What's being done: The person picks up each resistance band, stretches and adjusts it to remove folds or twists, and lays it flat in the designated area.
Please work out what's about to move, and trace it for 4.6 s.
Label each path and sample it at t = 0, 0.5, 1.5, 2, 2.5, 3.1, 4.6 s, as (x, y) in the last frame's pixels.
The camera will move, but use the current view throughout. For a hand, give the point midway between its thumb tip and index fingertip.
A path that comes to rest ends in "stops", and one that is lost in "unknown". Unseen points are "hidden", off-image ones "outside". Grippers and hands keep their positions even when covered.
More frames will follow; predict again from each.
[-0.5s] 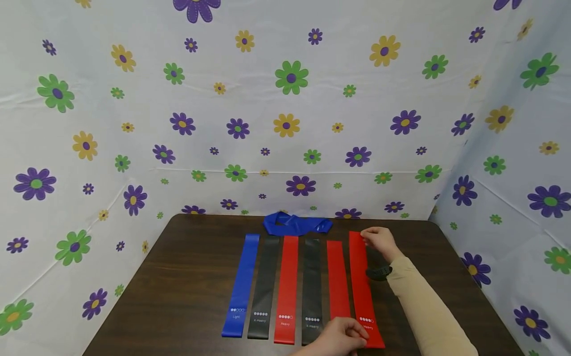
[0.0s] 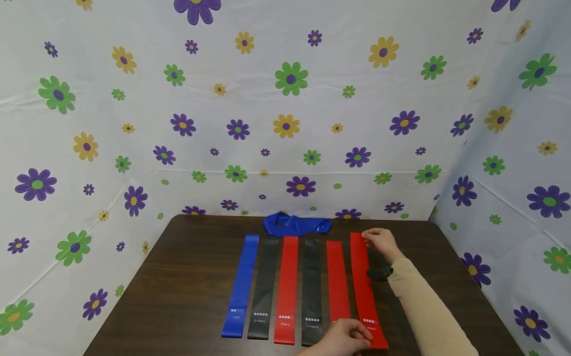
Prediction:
blue resistance band: (296, 224) (296, 224) (296, 224) (296, 224) (296, 224) (294, 225) (281, 219)
left hand: (372, 347) (373, 350) (375, 349) (373, 348) (361, 336) (315, 289) (279, 221)
right hand: (365, 236) (367, 240) (364, 246) (359, 245) (334, 236) (322, 230) (286, 228)

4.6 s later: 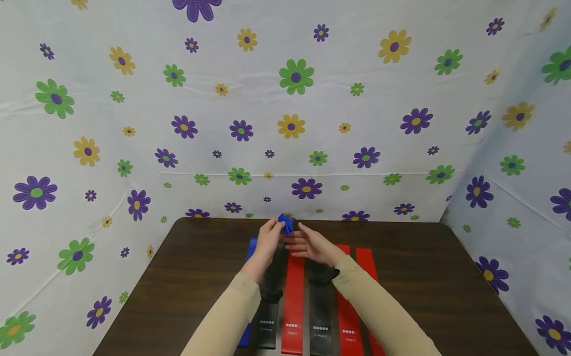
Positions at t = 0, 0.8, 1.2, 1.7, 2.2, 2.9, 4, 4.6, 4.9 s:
blue resistance band: (286, 223) (317, 237) (320, 250) (317, 258) (316, 261) (319, 260) (323, 263) (324, 264) (326, 269)
left hand: (284, 225) (299, 262) (288, 276) (277, 275) (275, 269) (279, 271) (276, 278) (278, 279) (282, 282)
right hand: (292, 232) (325, 211) (341, 220) (345, 239) (352, 252) (358, 252) (362, 251) (373, 256) (377, 254)

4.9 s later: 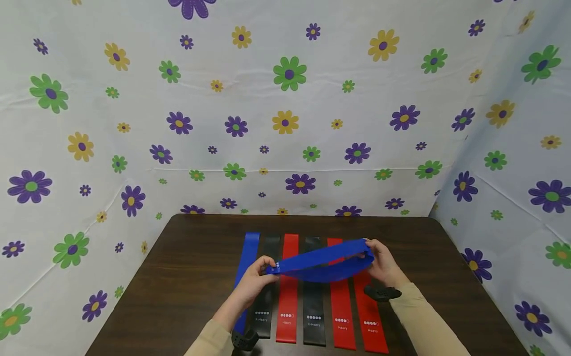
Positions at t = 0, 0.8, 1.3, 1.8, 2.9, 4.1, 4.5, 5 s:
blue resistance band: (319, 261) (319, 277) (319, 269) (325, 265) (321, 271) (322, 264) (321, 262) (317, 260)
right hand: (368, 246) (350, 262) (358, 249) (361, 235) (365, 255) (366, 245) (366, 247) (362, 245)

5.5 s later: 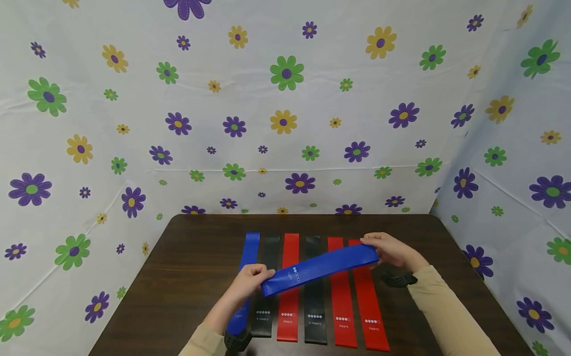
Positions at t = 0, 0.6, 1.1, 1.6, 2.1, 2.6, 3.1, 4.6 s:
blue resistance band: (320, 266) (320, 262) (323, 267) (325, 268) (328, 268) (329, 272) (331, 269) (334, 270)
left hand: (267, 281) (269, 274) (275, 275) (279, 280) (283, 280) (287, 288) (292, 289) (299, 298)
right hand: (364, 246) (364, 244) (367, 250) (370, 251) (369, 247) (368, 244) (369, 237) (370, 234)

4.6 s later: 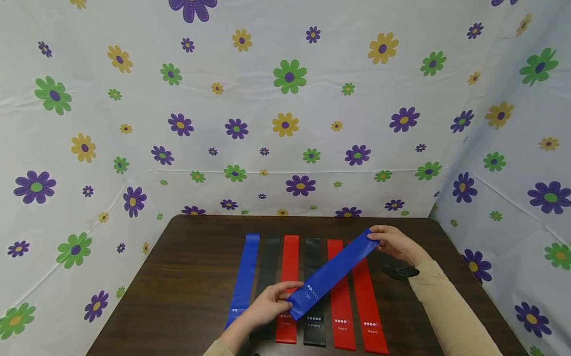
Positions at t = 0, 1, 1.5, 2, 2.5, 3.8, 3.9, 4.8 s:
blue resistance band: (334, 272) (335, 270) (338, 267) (341, 268) (347, 272) (358, 282) (358, 282) (369, 282)
left hand: (298, 299) (298, 307) (301, 310) (312, 319) (327, 327) (353, 341) (354, 341) (368, 344)
right hand: (370, 237) (371, 232) (372, 228) (368, 225) (366, 222) (370, 227) (370, 227) (377, 227)

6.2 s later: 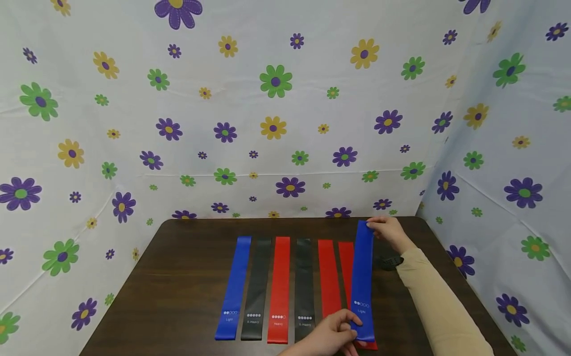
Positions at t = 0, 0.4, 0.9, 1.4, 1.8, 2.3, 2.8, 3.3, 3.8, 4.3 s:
blue resistance band: (362, 279) (361, 279) (357, 277) (365, 283) (368, 284) (373, 286) (375, 286) (377, 286) stops
left hand: (361, 334) (357, 330) (351, 321) (363, 342) (368, 343) (375, 348) (380, 350) (385, 351) (392, 348) (392, 346)
right hand: (369, 224) (369, 224) (371, 224) (372, 226) (372, 227) (376, 228) (378, 229) (379, 229) (381, 227) (383, 226)

